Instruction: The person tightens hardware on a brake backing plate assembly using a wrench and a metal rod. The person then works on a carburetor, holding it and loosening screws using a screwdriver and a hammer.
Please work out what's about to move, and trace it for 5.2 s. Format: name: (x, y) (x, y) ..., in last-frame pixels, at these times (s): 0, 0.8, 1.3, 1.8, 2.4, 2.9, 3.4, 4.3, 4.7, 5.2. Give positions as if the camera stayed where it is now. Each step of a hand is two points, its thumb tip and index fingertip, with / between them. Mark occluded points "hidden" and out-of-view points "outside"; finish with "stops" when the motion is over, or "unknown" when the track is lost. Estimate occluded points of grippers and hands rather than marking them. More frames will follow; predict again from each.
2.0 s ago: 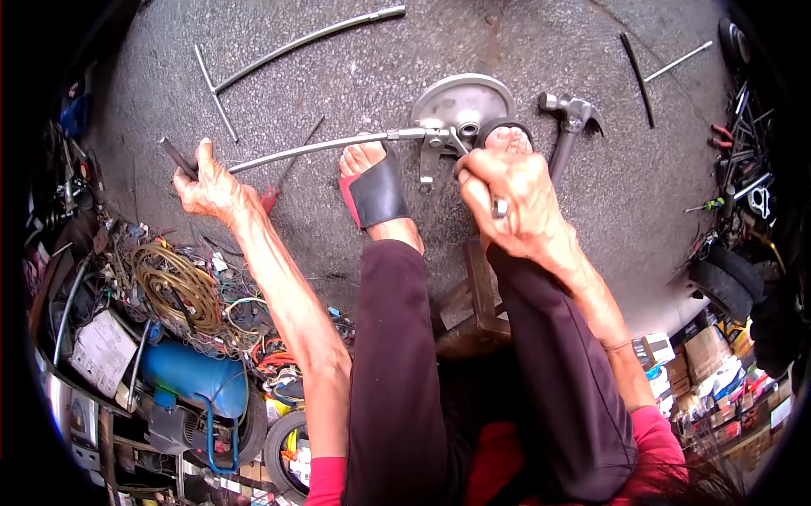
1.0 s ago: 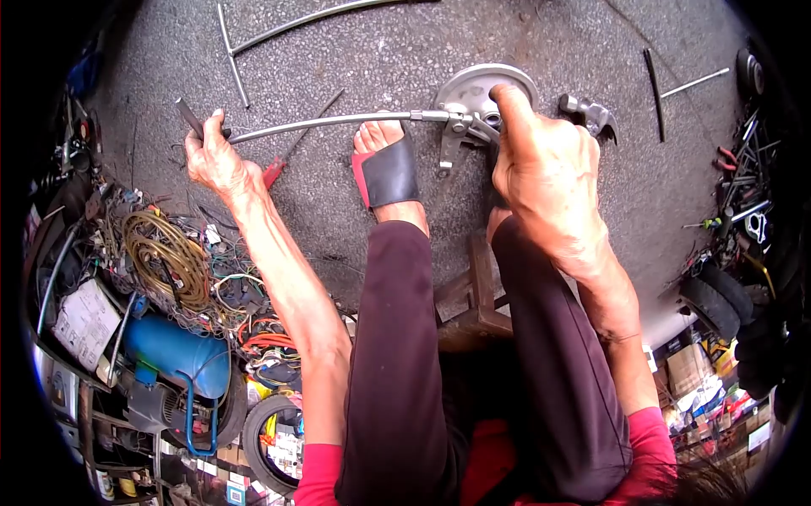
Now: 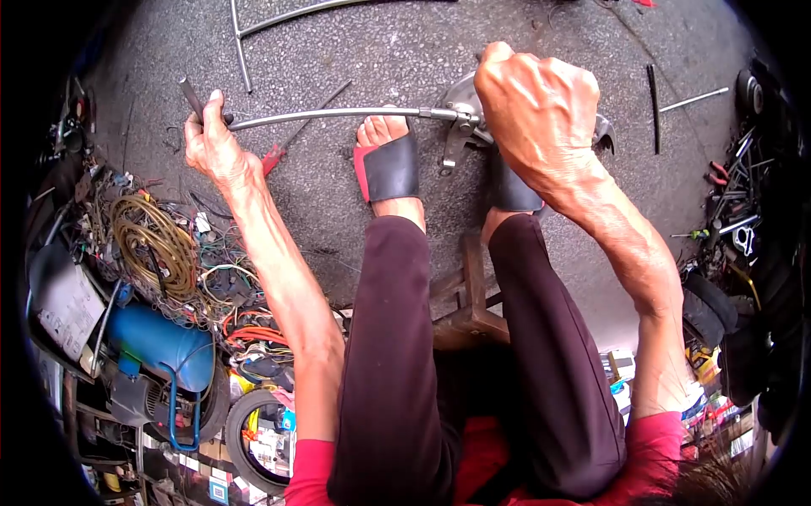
T-handle socket wrench: (310, 114) (321, 107) (321, 106) (325, 108) (330, 111) (328, 112) (327, 113) (327, 113) (327, 112) (321, 109)
open-end steel wrench: (505, 122) (497, 118) (493, 117) (495, 117) (524, 154) (511, 155) (504, 160) (504, 165) (489, 165) (494, 152)
left hand: (215, 91)/(212, 98) (225, 90)/(215, 97) (226, 92)/(218, 96) (218, 97)/(216, 99) (206, 99)/(211, 100) (207, 100)/(211, 96) (206, 100)/(210, 97) (206, 100)/(210, 101) (209, 93)/(212, 95) (222, 72)/(192, 99)
right hand: (504, 75)/(512, 84) (504, 45)/(509, 52) (509, 44)/(513, 48) (524, 67)/(525, 68) (545, 190)/(542, 168) (517, 200)/(520, 175) (498, 216)/(501, 194) (504, 220)/(508, 203) (473, 225)/(488, 211) (503, 207)/(504, 174)

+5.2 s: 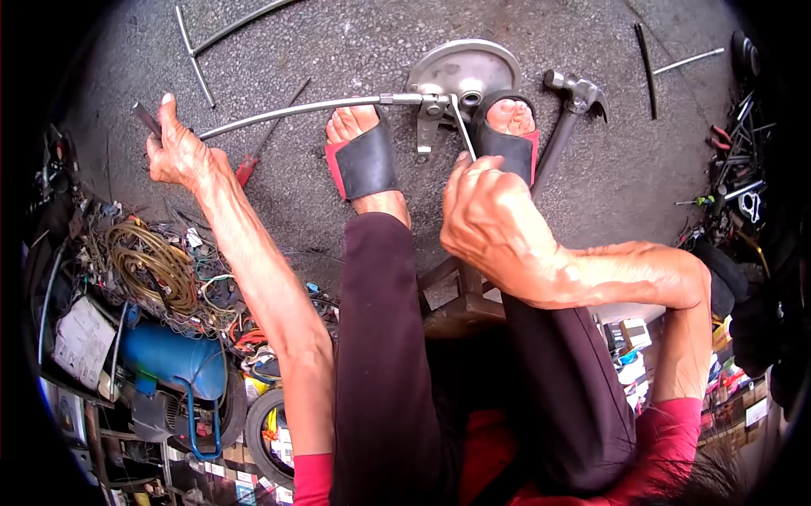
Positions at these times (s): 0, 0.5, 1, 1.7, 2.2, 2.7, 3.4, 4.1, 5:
T-handle socket wrench: (285, 111) (294, 110) (301, 112) (309, 113) (306, 111) (302, 111) (217, 86) (215, 104) (215, 104)
open-end steel wrench: (465, 134) (457, 128) (455, 128) (465, 125) (466, 126) (470, 116) hidden hidden (566, 194)
left hand: (176, 97)/(156, 127) (175, 109)/(172, 119) (184, 104)/(171, 141) (181, 108)/(172, 135) (184, 109)/(188, 120) (188, 110)/(178, 132) (183, 166)/(207, 157) (194, 260)/(189, 266) unknown
right hand: (481, 195)/(478, 158) (477, 207)/(478, 191) (394, 215)/(436, 220) (442, 191)/(481, 207) (432, 189)/(473, 202) (443, 151)/(480, 178) (612, 29)/(633, 69) (587, 153)/(591, 141) (757, 344)/(762, 324)

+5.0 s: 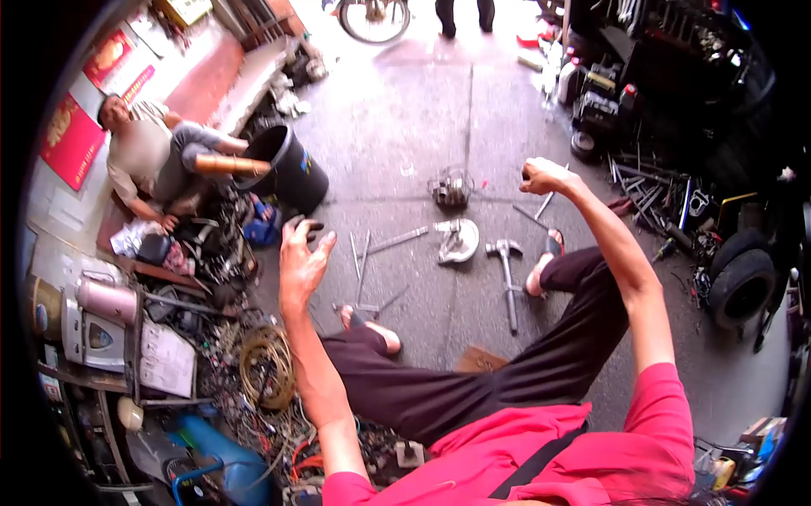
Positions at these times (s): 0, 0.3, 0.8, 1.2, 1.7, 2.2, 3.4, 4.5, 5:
round metal brake backing plate: (457, 240) (457, 240) (458, 241) (451, 267) (434, 266) (446, 283) (450, 302) (461, 313) (446, 308)
left hand: (331, 236)/(318, 225) (329, 282)/(319, 270) (334, 317)/(326, 307) (384, 288)/(373, 278) (432, 278)/(424, 281) (445, 303)/(444, 310) (444, 323)/(435, 326) (448, 324)/(443, 325) (440, 315)/(420, 318)
right hand: (526, 187)/(536, 185) (469, 260)/(475, 264) (459, 247)/(465, 251) (463, 273)/(466, 275) (444, 258)/(448, 266) (456, 275)/(461, 276) (472, 311)/(474, 312) (483, 319)/(490, 317) (473, 311)/(475, 310)

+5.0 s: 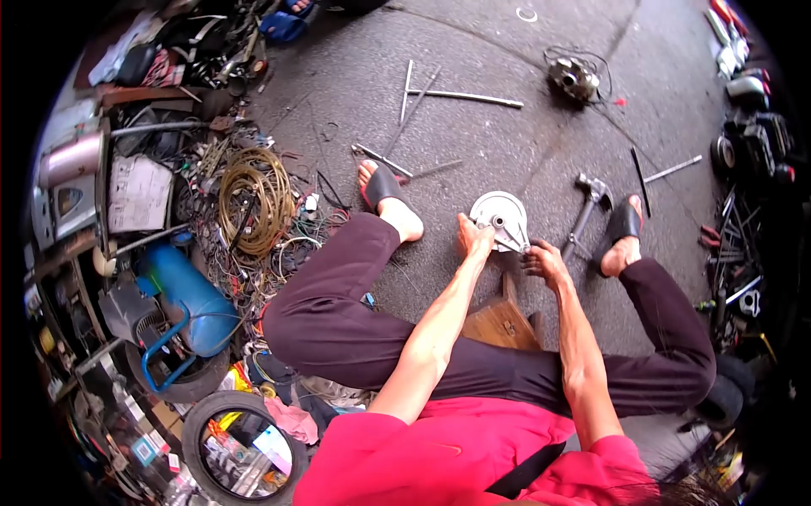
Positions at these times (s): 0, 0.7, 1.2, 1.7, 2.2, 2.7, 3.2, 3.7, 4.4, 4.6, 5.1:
round metal brake backing plate: (499, 221) (350, 112) (354, 120) stops
left hand: (489, 231)/(462, 216) (344, 122)/(336, 136) (346, 129)/(324, 132) (598, 212)/(616, 183) outside (624, 403)/(642, 384) (542, 268)/(559, 238) (562, 237)/(554, 224) (607, 246)/(627, 231) (608, 246)/(620, 225) (594, 227)/(593, 204)
right hand: (529, 248)/(528, 240) (538, 269)/(538, 273) (521, 260)/(524, 261) (525, 257)/(531, 254) (529, 263)/(532, 256) (532, 271)/(533, 265) (685, 110)/(691, 105) (492, 189)/(500, 182) (560, 220)/(564, 211) (584, 234)/(587, 225) (604, 224)/(606, 212)

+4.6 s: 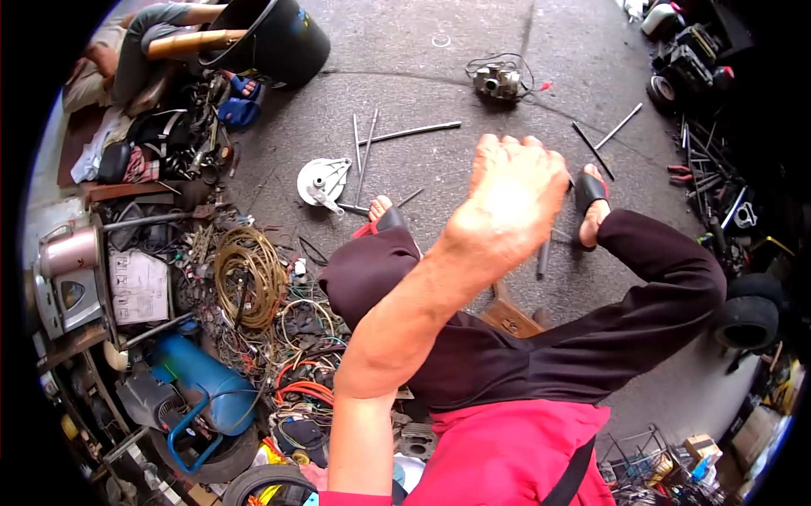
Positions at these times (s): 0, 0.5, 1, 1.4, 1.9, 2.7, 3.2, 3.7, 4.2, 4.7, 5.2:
metal carburetor with wire: (498, 82) (498, 82) (498, 82) (498, 82) (498, 82) (509, 86) (481, 225) (493, 221) (524, 200) (520, 217) (538, 203)
left hand: (539, 191)/(543, 169) (524, 184)/(515, 164) (480, 175)/(469, 155) (488, 195)/(478, 174) (501, 194)/(489, 180) (499, 87)/(508, 71) (477, 241)/(478, 213) (477, 224)/(481, 222) (499, 214)/(515, 182) (513, 233)/(509, 184) (514, 197)/(514, 183)
right hand: (548, 214)/(548, 205) (562, 196)/(560, 185) (657, 106)/(661, 90) (629, 198)/(643, 184) (636, 234)/(635, 228) (653, 223)/(651, 213) (627, 222)/(634, 215) (555, 223)/(561, 234) (579, 215)/(557, 188) (578, 245)/(557, 192) (588, 219)/(560, 202)

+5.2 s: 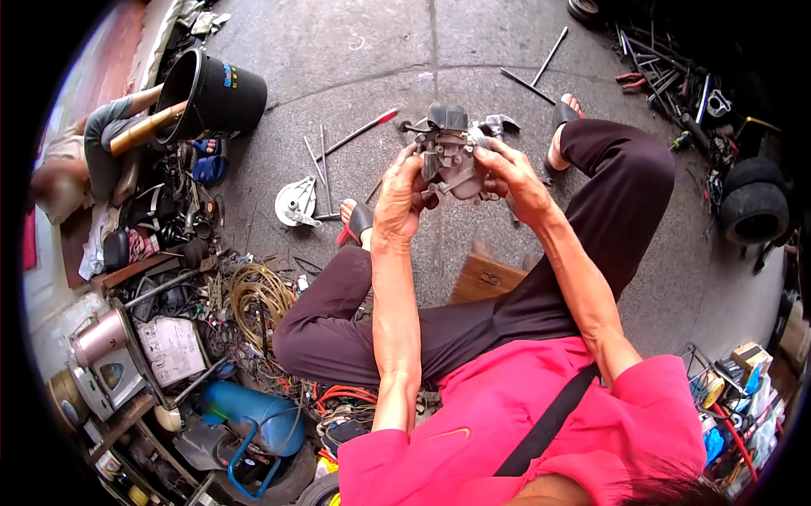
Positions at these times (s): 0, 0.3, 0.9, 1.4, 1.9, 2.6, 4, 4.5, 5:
metal carburetor with wire: (450, 156) (435, 158) (436, 161) (450, 159) (455, 165) (454, 195) (432, 211) (437, 219) (437, 219)
left hand: (415, 159)/(422, 147) (395, 156)/(429, 143) (406, 163)/(459, 152) (434, 163)/(473, 156) (437, 170)/(473, 165) (424, 191)/(459, 199) (456, 206)/(415, 203) (374, 199)/(365, 206) (369, 205)/(368, 203)
right hand: (481, 151)/(465, 146) (486, 158)/(468, 147) (476, 161)/(466, 138) (490, 143)/(481, 138) (493, 147)/(483, 156) (457, 205)/(461, 170) (463, 218)/(472, 217) (484, 213)/(492, 211) (498, 240)/(503, 234)

